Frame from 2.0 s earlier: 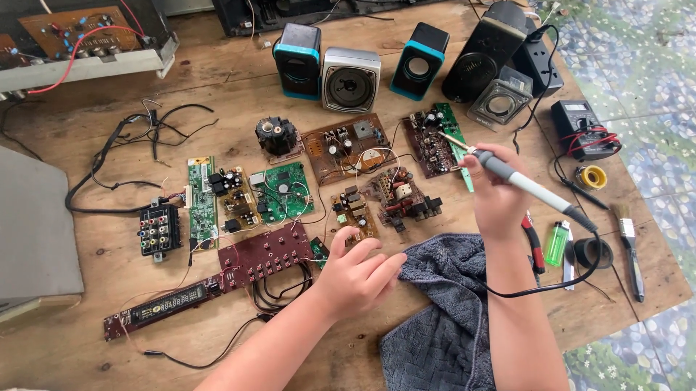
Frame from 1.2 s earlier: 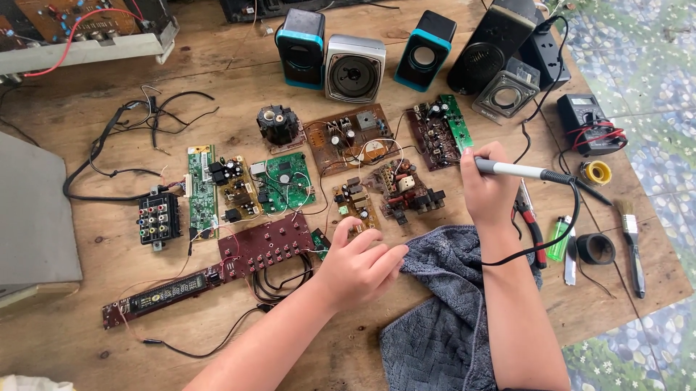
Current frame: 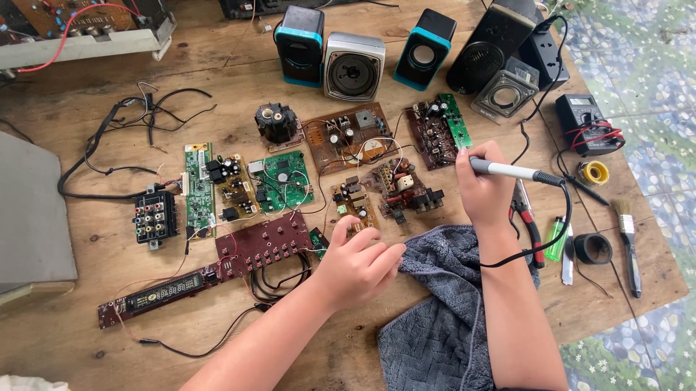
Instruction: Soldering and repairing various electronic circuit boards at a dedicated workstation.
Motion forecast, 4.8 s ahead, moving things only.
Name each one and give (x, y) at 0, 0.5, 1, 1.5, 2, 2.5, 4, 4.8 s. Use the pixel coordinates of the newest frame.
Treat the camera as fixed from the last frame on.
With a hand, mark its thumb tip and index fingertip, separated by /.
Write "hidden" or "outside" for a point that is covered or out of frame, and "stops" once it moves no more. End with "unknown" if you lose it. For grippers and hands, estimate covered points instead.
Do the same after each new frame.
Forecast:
white and grey soldering iron: (497, 168) (496, 168) (495, 168) (516, 199) (490, 215) (465, 204) (445, 203) (445, 201)
left hand: (395, 257)/(398, 252) (394, 258)/(397, 252) (393, 257)/(397, 252) (393, 256)/(396, 250) (395, 256)/(398, 249) (395, 257)/(398, 250) (394, 247)/(392, 235) (393, 248)/(390, 235)
right hand: (462, 150)/(468, 163) (461, 150)/(467, 163) (462, 151)/(467, 163) (487, 155)/(485, 159) (427, 194)/(434, 217) (411, 198)/(423, 226) (406, 181)/(415, 204) (407, 182)/(418, 207)

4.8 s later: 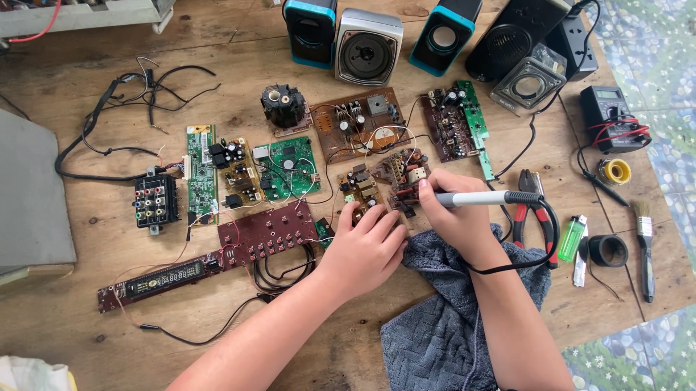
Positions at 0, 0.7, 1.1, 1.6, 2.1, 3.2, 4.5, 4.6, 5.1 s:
white and grey soldering iron: (461, 199) (463, 198) (462, 198) (462, 200) (475, 211) (430, 213) (430, 212) (431, 212) (434, 207)
left hand: (402, 244)/(400, 231) (402, 243)/(399, 231) (401, 242)/(398, 233) (401, 242)/(398, 232) (401, 244)/(398, 234) (399, 243)/(391, 240) stops
right hand: (421, 176)/(431, 203) (423, 177)/(431, 203) (423, 177)/(429, 204) (422, 177)/(430, 203) (423, 181)/(422, 194) (388, 189)/(397, 201) stops

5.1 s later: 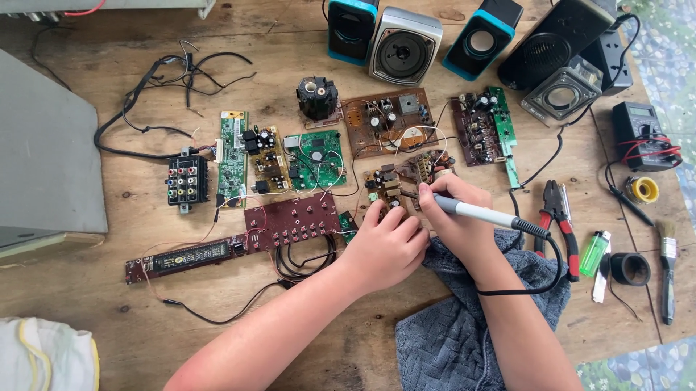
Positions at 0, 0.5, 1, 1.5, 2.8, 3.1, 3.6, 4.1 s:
white and grey soldering iron: (463, 209) (466, 208) (464, 209) (464, 209) (465, 209) (462, 209) (400, 145) (375, 121)
right hand: (422, 186)/(427, 200) (423, 185)/(428, 201) (423, 186)/(428, 202) (422, 187)/(427, 203) (423, 184)/(426, 203) (423, 185)/(425, 203) (356, 134)/(364, 126) (347, 106)/(349, 105)

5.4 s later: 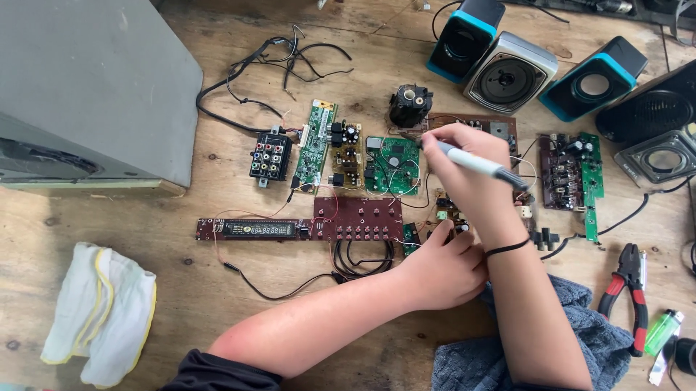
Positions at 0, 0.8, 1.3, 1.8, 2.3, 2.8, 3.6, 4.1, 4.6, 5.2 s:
white and grey soldering iron: (457, 156) (448, 155) (460, 151) (504, 160) (612, 169) (645, 150) (639, 155) (642, 152) (634, 150) (487, 181)
left hand: (486, 276)/(476, 265) (480, 274)/(469, 266) (480, 268)/(480, 268) (477, 276)/(471, 290) (474, 284)/(473, 293) (501, 320)/(459, 305) (498, 283)/(476, 289) (503, 314)/(456, 298) (497, 311)/(447, 300) (495, 314)/(449, 301)
right hand: (428, 138)/(425, 139) (416, 136)/(415, 132) (429, 133)/(427, 130) (457, 150)/(456, 148) (556, 150)/(558, 152) (602, 142)/(607, 157) (592, 151)/(598, 168) (596, 148)/(597, 167) (592, 146)/(596, 165) (440, 171)/(435, 161)

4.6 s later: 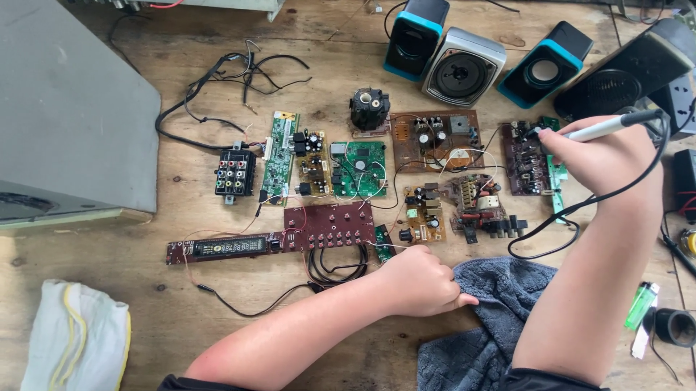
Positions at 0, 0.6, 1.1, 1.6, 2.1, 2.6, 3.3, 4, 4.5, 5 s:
white and grey soldering iron: (585, 133) (438, 178) (373, 180) (371, 181) (369, 183) (367, 184) (367, 184) (370, 181) (380, 181) (373, 192)
left hand: (472, 303)/(425, 297) (470, 307)/(428, 297) (464, 300)/(451, 289) (464, 299)/(457, 285) (465, 298)/(462, 282) (462, 301)/(456, 289) (462, 299)/(454, 287) (462, 298)/(450, 289) (463, 302)/(434, 292) (460, 294)/(439, 289)
right hand: (545, 132)/(553, 150) (392, 172)/(387, 162) (341, 170)/(342, 159) (339, 169)/(342, 159) (337, 168)/(341, 158) (334, 171)/(336, 163) (334, 168)/(336, 161) (335, 165)/(338, 159) (346, 165)/(348, 163) (336, 179)/(341, 183)

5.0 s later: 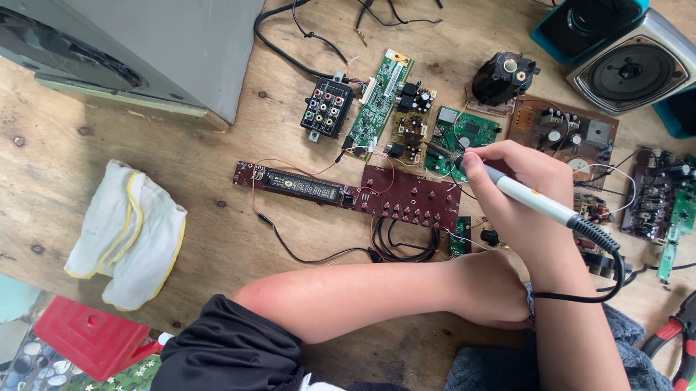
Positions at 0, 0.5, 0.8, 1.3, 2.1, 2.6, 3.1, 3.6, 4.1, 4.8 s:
white and grey soldering iron: (508, 186) (502, 194) (499, 196) (494, 197) (593, 186) (560, 188) (548, 195) (547, 196) (546, 199) (507, 197)
left hand: (537, 320)/(507, 303) (543, 322)/(530, 305) (539, 323)/(514, 304) (541, 323)/(535, 307) (533, 328)/(488, 303) stops
right hand: (468, 156)/(466, 162) (461, 170)/(463, 173) (462, 174)/(463, 181) (456, 179)/(459, 185) (544, 156)/(546, 166) (512, 171)/(512, 183) (501, 182)/(503, 192) (498, 184)/(504, 193) (499, 183)/(505, 194) (466, 184)/(465, 183)

